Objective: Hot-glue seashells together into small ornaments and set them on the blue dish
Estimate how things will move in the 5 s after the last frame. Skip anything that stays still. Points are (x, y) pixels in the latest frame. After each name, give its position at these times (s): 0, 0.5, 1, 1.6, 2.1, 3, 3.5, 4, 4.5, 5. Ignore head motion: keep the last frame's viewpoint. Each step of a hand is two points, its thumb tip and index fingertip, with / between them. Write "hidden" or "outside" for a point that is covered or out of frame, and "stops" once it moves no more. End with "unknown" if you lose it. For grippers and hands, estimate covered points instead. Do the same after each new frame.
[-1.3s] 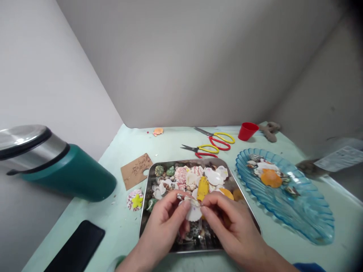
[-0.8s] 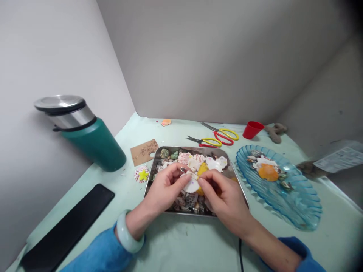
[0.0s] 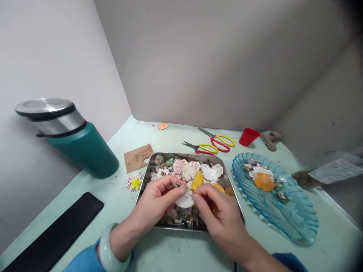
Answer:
white scallop shell with thin clip: (185, 199) (184, 200) (184, 198) (184, 199) (187, 194) (188, 194) (186, 196) (185, 199) (185, 199) (173, 188)
left hand: (188, 188)/(185, 190) (188, 192)/(186, 194) (189, 193)/(187, 196) (186, 189)/(182, 203) (187, 190)/(187, 187) (185, 190)/(186, 192) (184, 187)/(184, 191) (188, 193)/(184, 201) (187, 192)/(180, 205) (179, 178)/(176, 190)

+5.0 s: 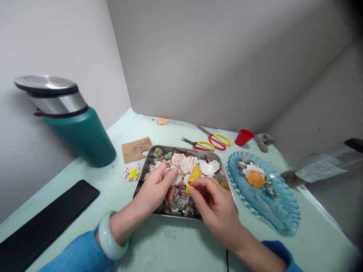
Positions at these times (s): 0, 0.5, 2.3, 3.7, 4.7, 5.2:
white scallop shell with thin clip: (174, 177) (175, 179) (173, 173) (176, 177) (181, 179) (190, 192)
yellow hot glue gun: (192, 182) (195, 183) (210, 186) (211, 189) (221, 182) (221, 183)
left hand: (180, 168)/(176, 179) (182, 174)/(172, 187) (177, 168)/(170, 178) (180, 170)/(176, 182) (184, 176)/(174, 185) (192, 190)/(181, 199)
right hand: (192, 190)/(192, 190) (196, 192)/(200, 186) (198, 201)/(190, 191) (198, 200)/(187, 193) (204, 191)/(201, 186) (201, 192)/(202, 187)

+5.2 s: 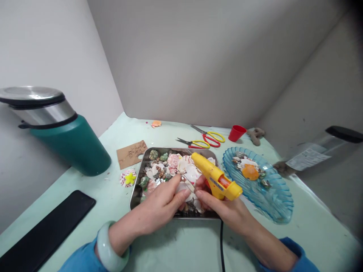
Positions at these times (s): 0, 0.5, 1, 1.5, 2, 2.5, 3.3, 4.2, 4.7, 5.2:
white scallop shell with thin clip: (187, 191) (187, 192) (187, 197) (187, 198) (188, 193) (171, 172) (190, 186) (190, 193) stops
yellow hot glue gun: (216, 179) (217, 178) (216, 179) (214, 179) (215, 176) (191, 184) (186, 178) stops
left hand: (189, 189)/(179, 199) (185, 180)/(181, 190) (190, 190)/(186, 190) (189, 192)/(185, 192) (190, 189)/(182, 198) (171, 167)/(168, 178) (186, 183)/(190, 191) (189, 187)/(185, 206) (190, 189)/(193, 192) (187, 186)/(190, 189)
right hand: (198, 190)/(198, 185) (198, 188)/(199, 184) (198, 191)/(199, 185) (197, 191)/(197, 185) (199, 188)/(199, 181) (195, 193)/(193, 177) (200, 191)/(197, 194) (201, 197)/(198, 201) (202, 196)/(201, 204) (203, 196)/(199, 199)

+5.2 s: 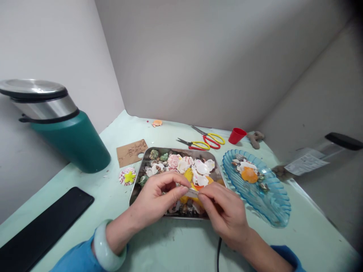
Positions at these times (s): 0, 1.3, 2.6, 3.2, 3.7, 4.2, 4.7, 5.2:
white scallop shell with thin clip: (192, 193) (191, 196) (190, 196) (197, 194) (196, 190) (195, 189) (199, 191) (242, 165)
left hand: (188, 187)/(190, 190) (191, 193)/(190, 190) (190, 190)/(188, 195) (194, 197)/(197, 179) (190, 190)/(187, 200) (190, 191)/(190, 199) (190, 190)/(189, 196) (173, 167)/(175, 170)
right hand: (203, 197)/(199, 200) (200, 197)/(201, 205) (196, 204)/(201, 204) (208, 200)/(202, 199) (205, 194)/(202, 198) (202, 194)/(200, 192) (200, 194)/(203, 201) (244, 166)/(244, 174)

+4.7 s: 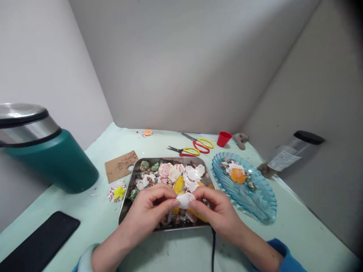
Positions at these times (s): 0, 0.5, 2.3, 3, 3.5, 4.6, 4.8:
white scallop shell with thin clip: (185, 200) (227, 167) (227, 174) stops
yellow hot glue gun: (180, 191) (180, 191) (180, 191) (192, 183) (194, 181) (205, 175) (205, 179)
left hand: (179, 200)/(178, 206) (161, 178)/(164, 181) (144, 173)/(147, 173) (148, 182)/(150, 186) (151, 185)/(152, 188) (158, 183)/(163, 180) (150, 185)/(154, 189)
right hand: (189, 202)/(193, 209) (230, 169)/(231, 176) unknown

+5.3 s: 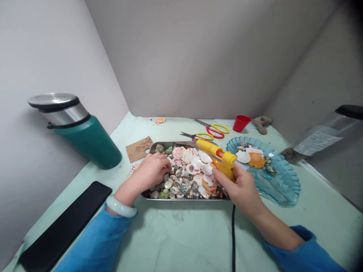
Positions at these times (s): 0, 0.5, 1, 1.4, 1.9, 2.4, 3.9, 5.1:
yellow hot glue gun: (218, 157) (219, 157) (222, 157) (224, 154) (224, 156) (222, 156) (223, 156) (223, 171)
left hand: (169, 167)/(169, 171) (172, 160)/(173, 162) (193, 165)/(201, 165) (177, 173)/(178, 177) (170, 185)/(176, 189) (181, 180)/(182, 179) (193, 158)/(194, 157) (180, 154)/(181, 151)
right hand: (213, 169)/(215, 166) (213, 168)/(216, 166) (216, 169)/(218, 168) (218, 167)/(221, 165) (217, 168)/(220, 164) (216, 168)/(220, 166) (217, 167)/(218, 164) (211, 180)/(206, 182)

